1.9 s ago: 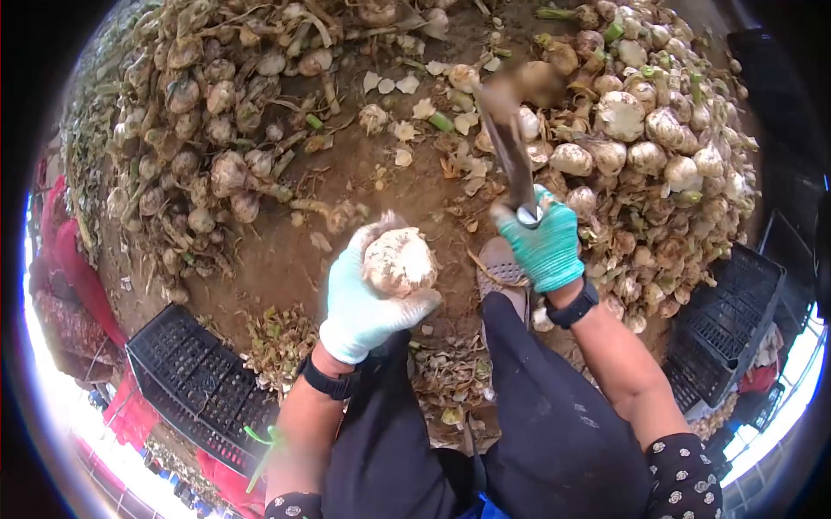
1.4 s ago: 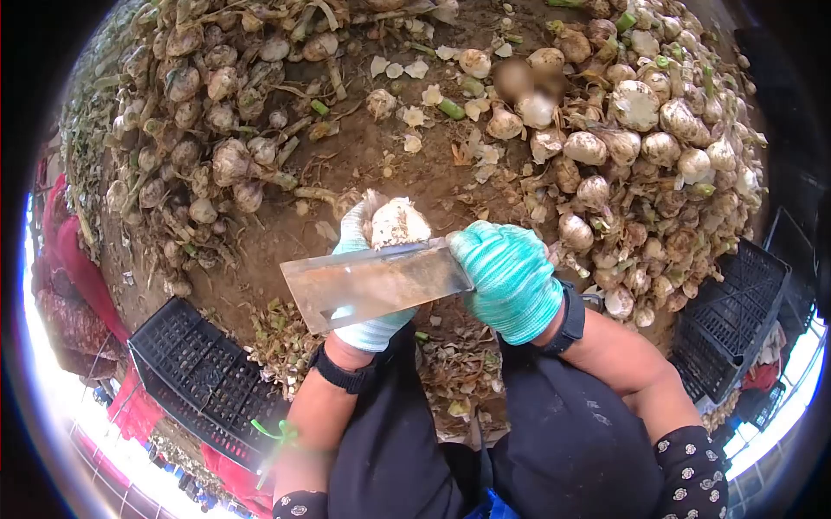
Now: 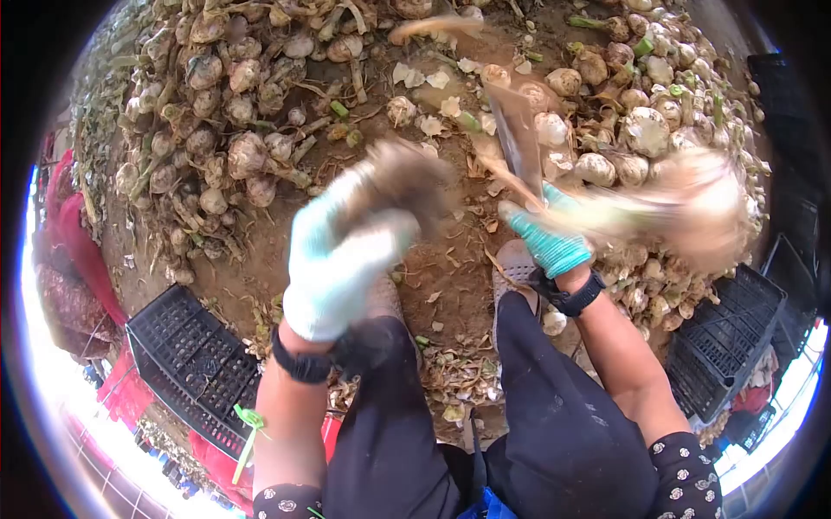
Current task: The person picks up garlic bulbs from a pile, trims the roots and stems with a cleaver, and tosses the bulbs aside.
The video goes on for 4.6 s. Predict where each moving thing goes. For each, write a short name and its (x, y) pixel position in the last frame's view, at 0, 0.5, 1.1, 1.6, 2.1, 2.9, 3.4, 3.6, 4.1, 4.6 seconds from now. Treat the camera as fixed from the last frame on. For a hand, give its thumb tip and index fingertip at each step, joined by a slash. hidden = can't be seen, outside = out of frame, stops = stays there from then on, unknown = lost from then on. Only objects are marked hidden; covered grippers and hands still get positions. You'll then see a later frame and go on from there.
steel cleaver: (518, 140) (479, 177) (385, 303) (509, 151) (412, 220) (482, 150) (378, 238) (370, 284) (393, 286) (423, 240)
garlic bulb: (368, 210) (373, 212) (423, 242) (431, 247) (402, 254) hidden hidden hidden hidden hidden
large garlic bulb: (247, 154) (247, 154) (247, 154) (247, 154) (247, 154) (245, 146) (363, 198) (380, 227) (390, 260) (415, 264)
left hand: (382, 208)/(388, 159) (371, 230)/(361, 183) (396, 235)/(416, 210) (469, 287)/(422, 208) (420, 254)/(417, 233) (272, 146)/(222, 165) (352, 231)/(327, 178) (335, 213)/(371, 192) (420, 303)/(426, 260) (443, 294)/(403, 227)
right hand: (508, 206)/(513, 198) (485, 236)/(499, 221) (472, 281)/(469, 265) (479, 228)/(480, 232) (460, 249)/(464, 230) (472, 213)/(486, 207) (460, 238)/(456, 217) (465, 264)/(461, 252) (474, 247)/(469, 232) (472, 271)/(476, 254)

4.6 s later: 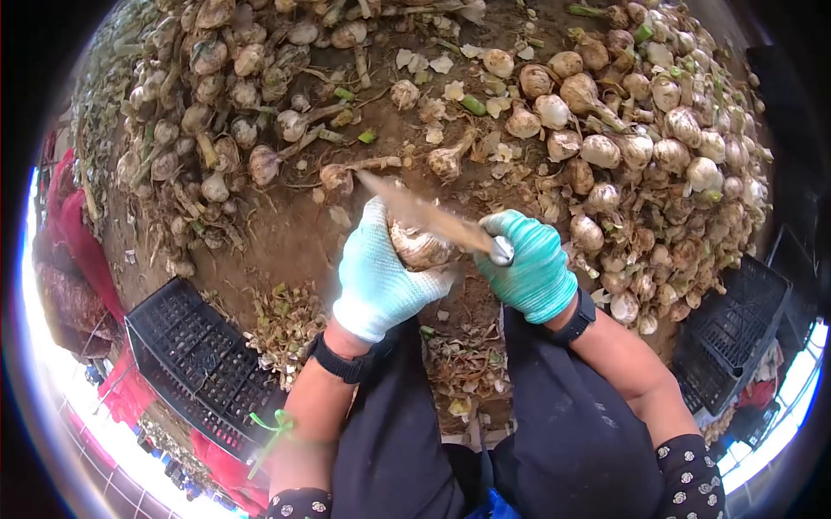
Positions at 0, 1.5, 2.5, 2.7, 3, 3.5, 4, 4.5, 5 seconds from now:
steel cleaver: (428, 215) (419, 225) (481, 130) (473, 134) (417, 235) (396, 294) (392, 296) (499, 137) (406, 223)
large garlic bulb: (421, 240) (410, 254) hidden hidden hidden hidden hidden hidden hidden
garlic bulb: (335, 180) (335, 180) (402, 197) (431, 206) (407, 209) (424, 227) (417, 237) (447, 229) (420, 256)
left hand: (451, 271)/(408, 203) (417, 252)/(411, 223) (407, 195)/(394, 169) (455, 245)/(435, 181) (432, 259)/(402, 199) (421, 224)/(418, 197) (386, 223)/(396, 204) (474, 272)/(433, 184) (415, 232)/(411, 217)
right hand: (480, 247)/(484, 229) (485, 222)/(488, 205) (468, 209)/(477, 193) (457, 223)/(463, 199) (479, 252)/(484, 226) (484, 276)/(475, 249) (475, 275)/(467, 246) (478, 218)/(480, 220) (468, 238)/(469, 215)

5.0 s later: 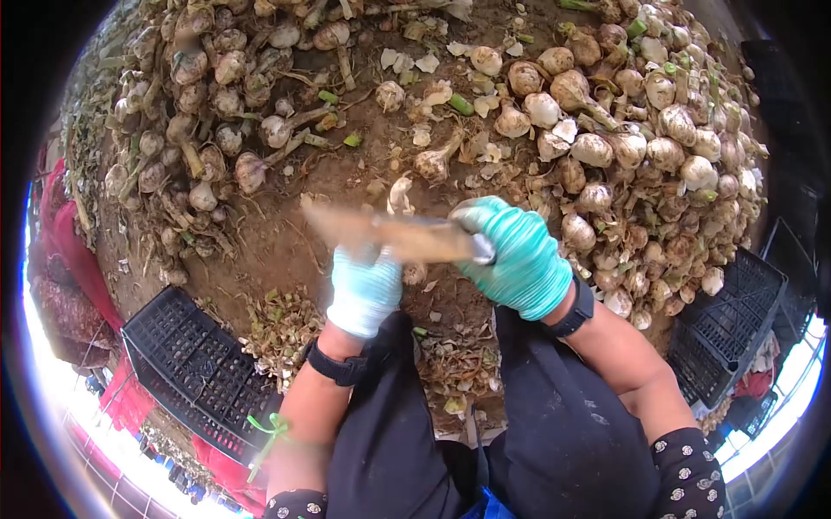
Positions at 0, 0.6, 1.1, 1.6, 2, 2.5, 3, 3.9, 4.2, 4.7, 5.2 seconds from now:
steel cleaver: (392, 234) (516, 128) (432, 137) (372, 292) (465, 149) (464, 142) (399, 229) (481, 131) (392, 209) (388, 271) (379, 284)
garlic bulb: (249, 171) (249, 171) (270, 167) (393, 225) (442, 276) (427, 234) (384, 248) hidden hidden hidden hidden
garlic bulb: (275, 131) (275, 131) (275, 131) (275, 131) (275, 131) (275, 131) (275, 131) (299, 144) (393, 175) (396, 215) (395, 228)
left hand: (403, 240)/(398, 225) (259, 152)/(279, 169) (273, 177)/(261, 157) (358, 207)/(388, 191) (422, 244)/(434, 214) (451, 275)/(396, 183) (408, 240)/(401, 225) (293, 146)/(287, 136) (384, 205)/(379, 165) (381, 235)/(391, 197) (384, 221)/(398, 198)
right hand: (456, 247)/(456, 223) (497, 190)/(505, 182) (468, 200)/(473, 183) (464, 266)/(458, 252) (491, 203)/(503, 198) (455, 242)/(456, 230) (465, 227)/(477, 210) (480, 189)/(500, 178) (471, 220)/(478, 198) (453, 248)/(451, 227) (473, 251)/(469, 237)

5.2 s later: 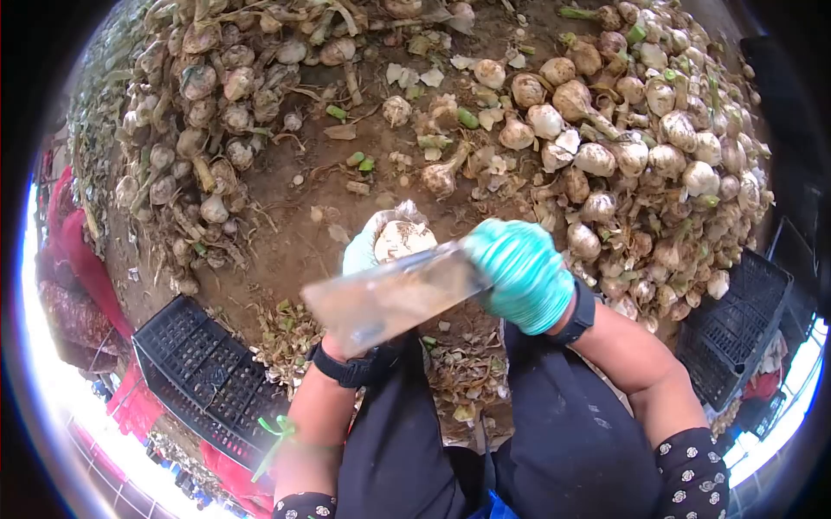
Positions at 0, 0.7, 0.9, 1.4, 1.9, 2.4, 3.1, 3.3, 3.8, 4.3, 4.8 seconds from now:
steel cleaver: (390, 296) (496, 145) (462, 155) (401, 248) (516, 151) (512, 160) (526, 168) (528, 171) (525, 168) (430, 190) (379, 310)
garlic bulb: (404, 243) (418, 258) (430, 256) (404, 275) hidden hidden hidden hidden hidden hidden hidden
pinkish garlic bulb: hidden hidden hidden hidden hidden hidden hidden hidden (302, 168) (408, 215) (402, 257)
garlic bulb: hidden hidden hidden hidden hidden hidden hidden hidden (272, 186) (345, 197) (345, 197)
garlic bulb: hidden hidden hidden hidden hidden hidden hidden hidden (243, 198) (317, 208) (317, 208)
left hand: (394, 236)/(407, 213) (465, 295)/(421, 212) (434, 257)/(386, 198) (414, 252)/(408, 233) (419, 131)/(415, 82) (311, 137)/(301, 116) (170, 339)/(140, 332) (195, 219)/(162, 240) (295, 202)/(258, 185) (386, 255)/(347, 203) (370, 255)/(385, 219)
right hand: (479, 263)/(475, 250) (473, 228)/(481, 226) (448, 249)/(447, 237) (459, 249)/(463, 230) (497, 207)/(505, 201) (497, 216)/(503, 207) (509, 222)/(517, 213) (514, 223)/(522, 214) (510, 218)/(519, 207) (447, 254)/(457, 230) (467, 295)/(462, 280)

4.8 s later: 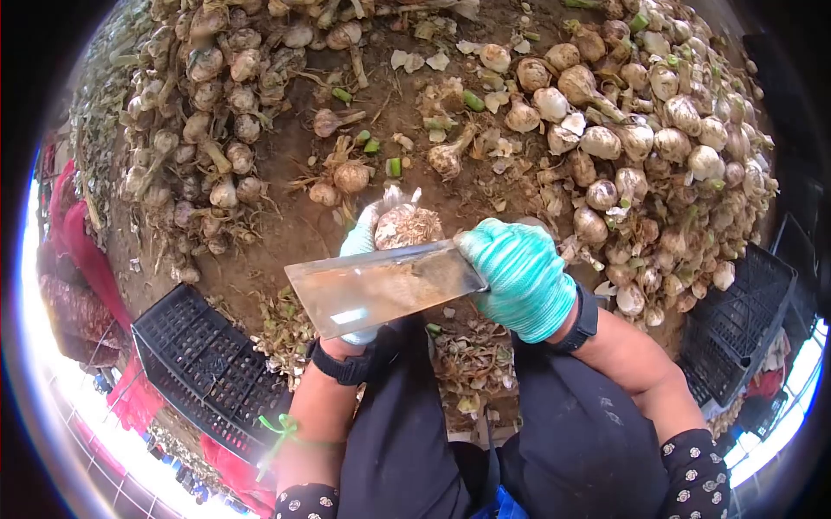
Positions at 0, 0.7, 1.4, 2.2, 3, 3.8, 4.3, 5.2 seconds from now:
steel cleaver: (383, 285) (516, 120) (416, 200) (394, 209) (466, 123) (503, 120) (495, 112) (387, 291)
pinkish garlic bulb: (408, 230) (421, 240) (382, 256) hidden hidden hidden hidden hidden
garlic bulb: (351, 176) (351, 176) (351, 176) (391, 182) (440, 221) (406, 202) hidden hidden
garlic bulb: (323, 193) (323, 193) (323, 193) (323, 193) (323, 193) (323, 193) (321, 184) (398, 232)
left hand: (375, 226)/(391, 192) (463, 282)/(426, 202) (390, 243)/(394, 215) (404, 219)/(375, 171) (467, 257)/(423, 178) (440, 235)/(421, 169) (323, 176)/(331, 183) (409, 247)/(414, 215)
right hand: (475, 271)/(470, 254) (484, 207)/(492, 207) (478, 211)/(483, 207) (469, 218)/(470, 200) (464, 203)/(464, 203) (495, 181)/(505, 178) (478, 182)/(488, 177) (462, 234)/(460, 217)

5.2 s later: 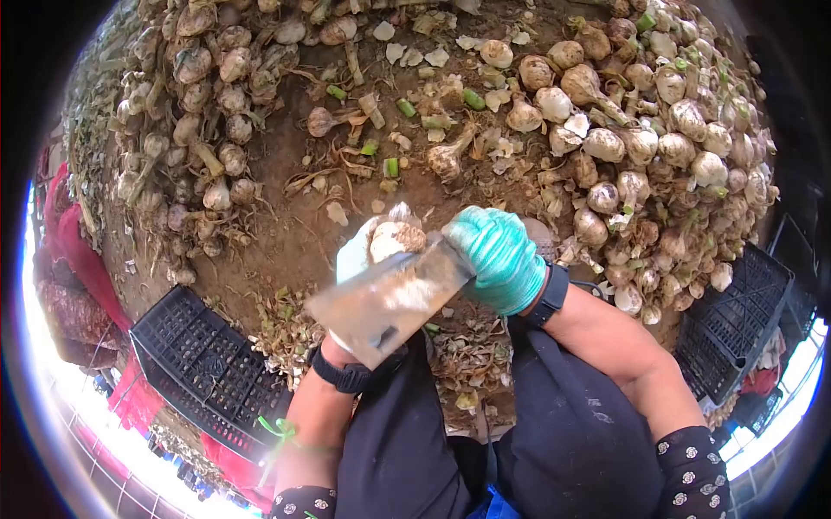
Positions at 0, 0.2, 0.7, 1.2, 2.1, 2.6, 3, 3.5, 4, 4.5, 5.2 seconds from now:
steel cleaver: (387, 300) (501, 113) (398, 229) (428, 159) (496, 130) (393, 220) (389, 287) (467, 141) (403, 229) (508, 160) (493, 144)
garlic bulb: (397, 243) (416, 252) (404, 254) (415, 266) hidden hidden hidden hidden hidden hidden hidden
small garlic bulb: (319, 122) (319, 122) (319, 122) (319, 122) (316, 118) (400, 175) (413, 227) (434, 239) (398, 251) hidden hidden
bunch of garlic bulbs: hidden hidden hidden hidden (228, 184) (228, 184) (228, 184) (228, 184) (228, 184) (228, 184) (310, 183)
left hand: (410, 261)/(413, 224) (457, 292)/(429, 210) (429, 260)/(401, 213) (382, 229)/(407, 209) (328, 110)/(303, 147) (386, 192)/(381, 156) (391, 213)/(412, 193) (469, 265)/(425, 197) (412, 242)/(409, 225) (323, 187)/(290, 155) (345, 226)/(301, 195)
right hand: (462, 240)/(460, 224) (481, 197)/(495, 188) (472, 240)/(470, 226) (433, 279)/(431, 240) (487, 193)/(499, 184) (483, 218)/(478, 204) (475, 259)/(471, 243) (451, 233)/(454, 225) (465, 235)/(469, 214) (496, 216)/(503, 207) (473, 215)/(482, 208)

